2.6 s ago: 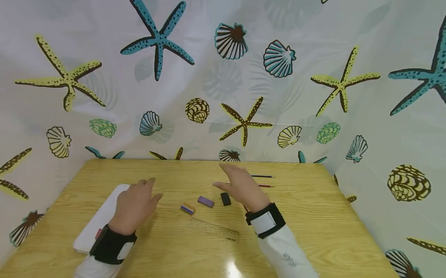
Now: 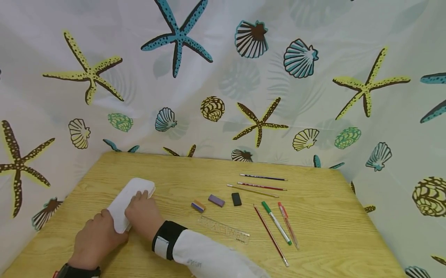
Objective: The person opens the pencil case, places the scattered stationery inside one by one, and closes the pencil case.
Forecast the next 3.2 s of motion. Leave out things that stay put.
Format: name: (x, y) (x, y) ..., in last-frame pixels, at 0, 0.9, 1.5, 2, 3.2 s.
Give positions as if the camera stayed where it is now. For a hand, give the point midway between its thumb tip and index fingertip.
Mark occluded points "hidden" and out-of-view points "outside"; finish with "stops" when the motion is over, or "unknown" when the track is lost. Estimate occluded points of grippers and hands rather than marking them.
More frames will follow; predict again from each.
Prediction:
left hand: (125, 224) (125, 224) (126, 224) (124, 224) (123, 214)
right hand: (140, 202) (137, 204) (137, 204) (146, 192) (156, 184)

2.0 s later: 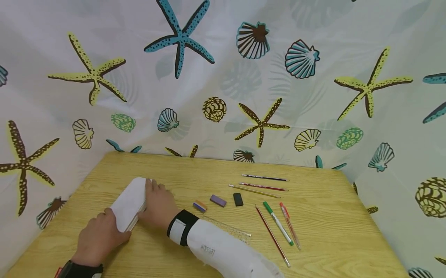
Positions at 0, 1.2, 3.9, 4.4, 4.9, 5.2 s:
white pencil case: (130, 205) (129, 210) (112, 206) (110, 207) (112, 207) (117, 205)
left hand: (127, 224) (126, 214) (67, 213) (99, 235) (101, 235) (98, 229)
right hand: (149, 192) (158, 184) (158, 183) (154, 181) (156, 183) (159, 185)

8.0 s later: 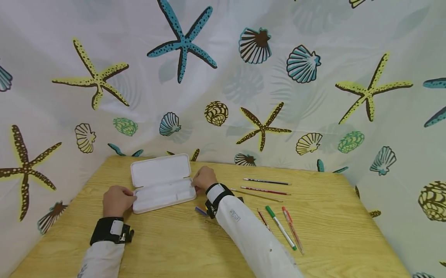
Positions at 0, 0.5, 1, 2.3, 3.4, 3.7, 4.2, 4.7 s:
white pencil case: (163, 185) (168, 184) (178, 182) stops
left hand: (140, 194) (145, 193) (156, 190) stops
right hand: (196, 182) (201, 181) (210, 182) (204, 189) (203, 206) stops

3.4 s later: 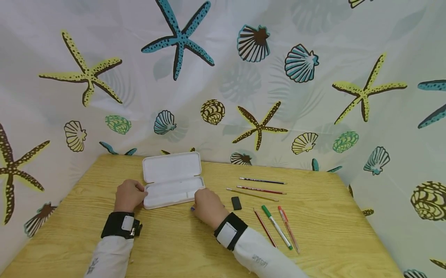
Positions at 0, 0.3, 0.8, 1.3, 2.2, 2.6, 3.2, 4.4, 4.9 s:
orange and blue eraser: (194, 208) (194, 210) (194, 211) (195, 211) (196, 183) (195, 172) (190, 186) (192, 194) (193, 194)
right hand: (199, 206) (199, 207) (199, 207) (201, 207) (199, 181) (197, 171) (195, 182) (196, 188) (196, 189)

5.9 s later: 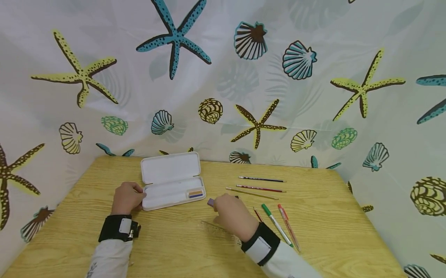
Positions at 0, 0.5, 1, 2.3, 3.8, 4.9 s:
clear plastic ruler: (221, 231) (220, 231) (220, 231) (220, 232) (213, 211) (175, 183)
right hand: (218, 214) (228, 231) (226, 231) (226, 231) (216, 209) (183, 178)

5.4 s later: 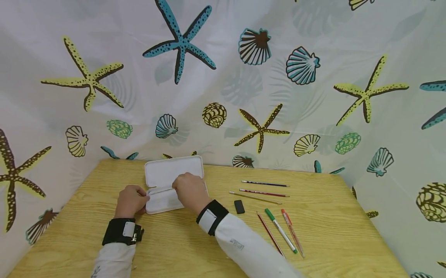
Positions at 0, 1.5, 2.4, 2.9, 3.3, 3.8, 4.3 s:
right hand: (179, 185) (183, 185) (185, 185) (187, 186) (198, 191) (224, 192) (219, 200)

